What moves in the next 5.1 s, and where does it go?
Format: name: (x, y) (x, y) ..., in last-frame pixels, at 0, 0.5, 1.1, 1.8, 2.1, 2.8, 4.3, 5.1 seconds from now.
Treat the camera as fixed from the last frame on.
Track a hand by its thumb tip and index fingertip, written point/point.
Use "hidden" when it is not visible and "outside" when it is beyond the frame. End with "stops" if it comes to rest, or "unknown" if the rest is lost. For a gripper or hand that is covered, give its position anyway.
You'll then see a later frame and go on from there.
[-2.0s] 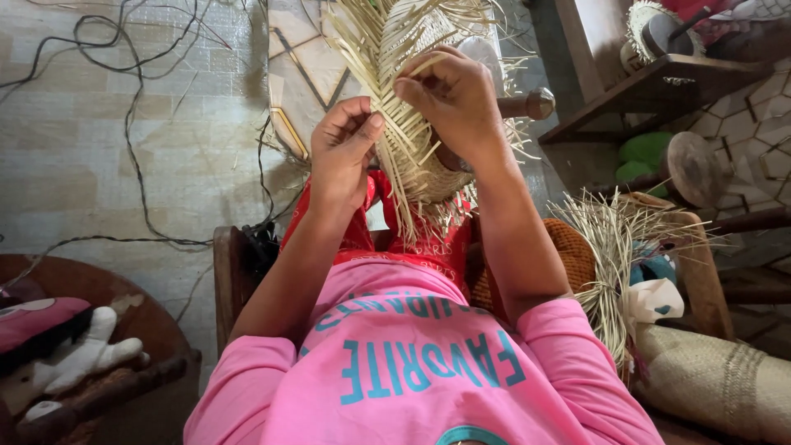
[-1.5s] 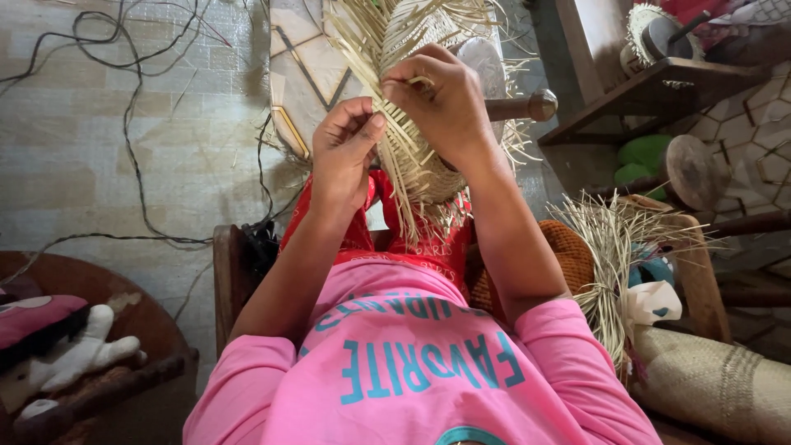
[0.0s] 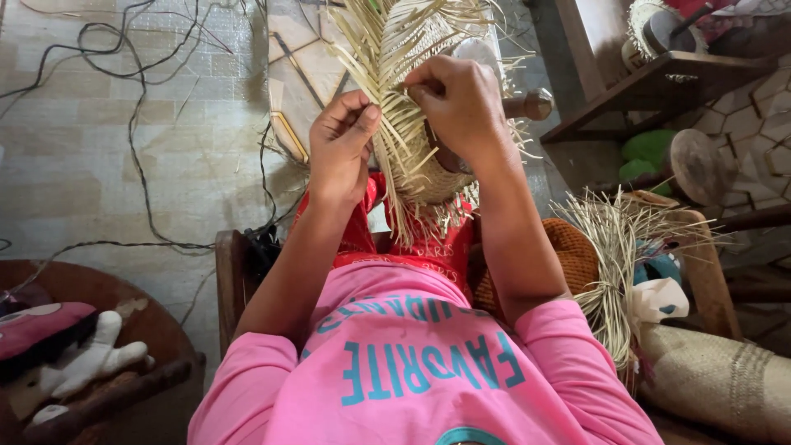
partly woven straw hat: (418, 87) (414, 86) (412, 90) (415, 95) (410, 100) (409, 102) (423, 86) (420, 85)
left hand: (376, 110)/(374, 104) (376, 111)/(373, 100) (371, 113)/(368, 105) (367, 126)/(361, 121) (368, 141)/(365, 138) (360, 149)/(364, 151) (342, 106)/(346, 99) (379, 142)/(375, 128)
right hand: (418, 90)/(408, 87) (399, 83)/(395, 84) (423, 45)/(429, 53) (490, 128)/(492, 128) (473, 149)/(475, 149) (471, 176)/(474, 175) (509, 200)/(504, 199) (564, 68)/(546, 75)

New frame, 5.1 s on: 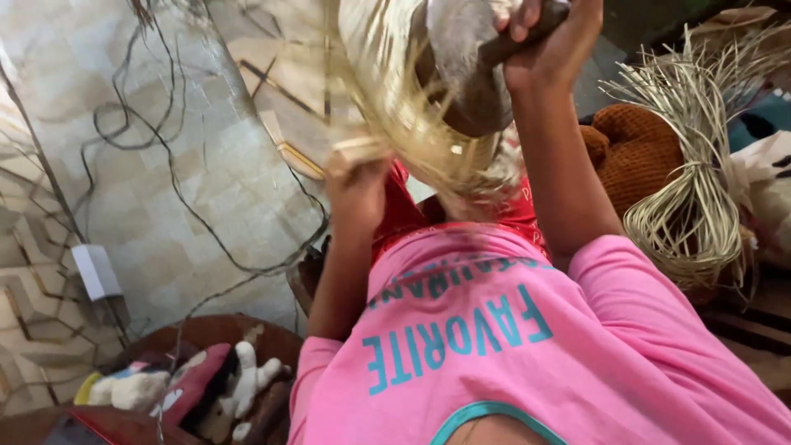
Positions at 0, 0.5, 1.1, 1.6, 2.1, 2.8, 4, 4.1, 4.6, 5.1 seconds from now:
partly woven straw hat: (408, 74) (405, 64) (428, 99) (414, 93) (409, 85) (406, 85) (402, 79) (399, 80) (404, 72) (405, 71)
round wooden weight with handle: (470, 59) (473, 70) (477, 89) (479, 71) stops
left hand: (390, 154)/(380, 142) (414, 171)/(403, 154) (400, 150)/(387, 132) (423, 154)/(412, 139) (401, 154)/(393, 142) (420, 151)/(414, 141) (406, 150)/(401, 143) (401, 147)/(399, 139) (396, 143)/(385, 149) (400, 149)/(390, 134)

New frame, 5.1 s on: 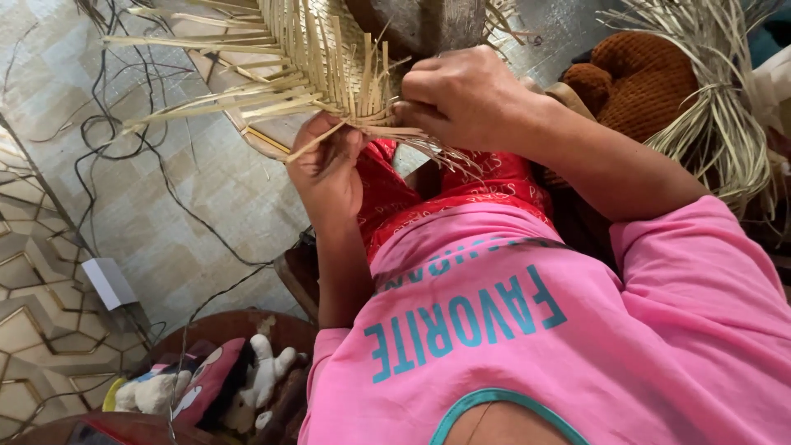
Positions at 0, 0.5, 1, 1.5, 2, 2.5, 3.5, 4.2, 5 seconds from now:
partly woven straw hat: (344, 43) (340, 53) (337, 54) (332, 52) (327, 33) (329, 35) (325, 36) (323, 38) (324, 42)
left hand: (355, 133)/(342, 118) (351, 135)/(335, 115) (357, 139)/(334, 116) (354, 133)/(338, 116) (334, 127)/(328, 119) (339, 124)/(332, 124) (328, 130)/(324, 119) (328, 120)/(334, 109) (336, 130)/(344, 124)
right hand: (398, 110)/(426, 105) (397, 107)/(397, 110) (384, 131)/(403, 127) (392, 139)/(417, 132) (331, 125)/(377, 121) (363, 124)/(392, 127) (377, 108)/(434, 115) (359, 127)/(387, 126) (374, 128)/(374, 123)

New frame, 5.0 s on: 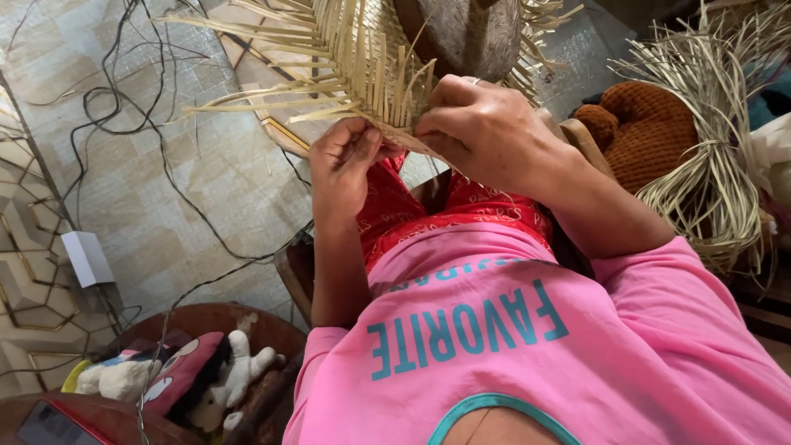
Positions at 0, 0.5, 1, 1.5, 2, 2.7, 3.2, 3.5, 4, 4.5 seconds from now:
partly woven straw hat: (383, 49) (384, 48) (383, 39) (376, 15) (371, 31) (370, 40) (375, 29) stops
left hand: (377, 134)/(384, 129) (378, 133)/(382, 131) (384, 135)/(386, 138) (384, 131)/(382, 135) (390, 135)/(384, 127) (388, 136)/(382, 126) (387, 135)/(380, 128) (370, 124)/(374, 117) (373, 119)/(373, 120) (361, 116)/(362, 105)
right hand: (418, 137)/(418, 132) (416, 137)/(427, 140) (431, 137)/(444, 140) (353, 110)/(377, 107) (393, 62)/(397, 74) (393, 108)/(407, 120) (376, 116)/(410, 115) (393, 118)/(423, 124) (403, 126)/(438, 131) (388, 100)/(434, 101)

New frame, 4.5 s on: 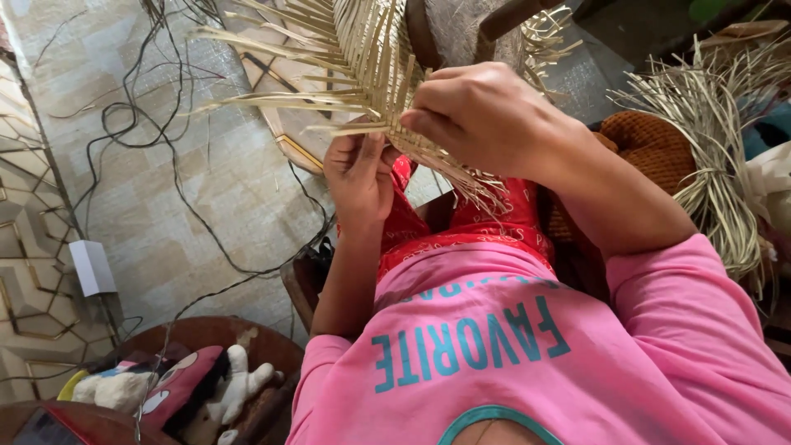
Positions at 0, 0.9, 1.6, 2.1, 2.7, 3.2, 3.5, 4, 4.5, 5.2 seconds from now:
partly woven straw hat: (393, 52) (413, 25) (395, 48) (395, 41) (396, 41) (399, 35) (400, 26) (399, 34) (397, 55) (397, 36)
left hand: (376, 134)/(378, 123) (392, 133)/(372, 119) (383, 137)/(367, 125) (388, 128)/(373, 122) (381, 123)/(380, 131) (383, 126)/(386, 142) (374, 128)/(383, 144) (393, 142)/(384, 134) (379, 136)/(378, 134) (379, 129)/(378, 133)
right hand: (403, 119)/(446, 121) (406, 133)/(415, 127) (406, 131)/(418, 137) (402, 142)/(413, 135) (397, 144)/(414, 146) (399, 145)/(412, 137) (400, 143)/(415, 137) (406, 136)/(416, 136) (406, 147)/(421, 150) (416, 149)/(426, 150)

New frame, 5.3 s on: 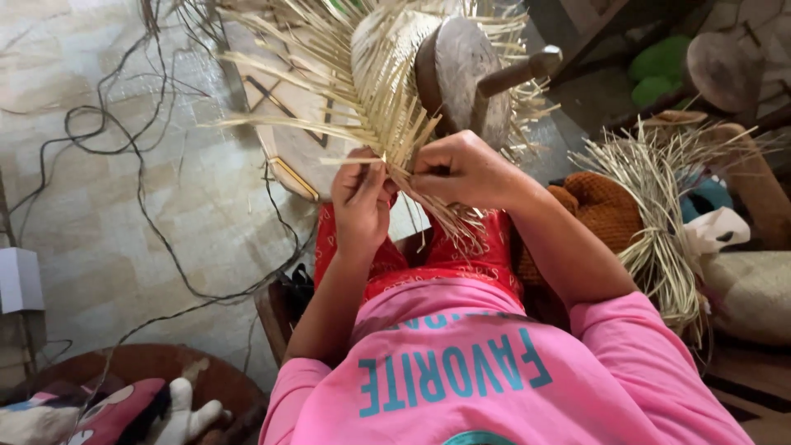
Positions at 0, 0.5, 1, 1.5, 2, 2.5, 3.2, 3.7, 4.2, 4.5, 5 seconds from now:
partly woven straw hat: (408, 84) (412, 81) (415, 76) (407, 87) (411, 73) (426, 74) (421, 74) (430, 67) (422, 69) stops
left hand: (380, 162)/(379, 167) (384, 161)/(379, 161) (382, 159)/(376, 158) (396, 171)/(382, 164) (393, 172)/(382, 163) (380, 160)/(372, 156) (374, 158)/(369, 160) (377, 149)/(383, 158) (369, 152)/(370, 155) stops
right hand: (416, 184)/(426, 188) (418, 185)/(421, 184) (425, 187)/(429, 185) (430, 194)/(440, 184) (400, 173)/(413, 167) (401, 175)/(411, 172) (419, 187)/(429, 185) (402, 159)/(414, 160) (394, 170)/(410, 166) (404, 178)/(423, 173) (402, 162)/(412, 157)

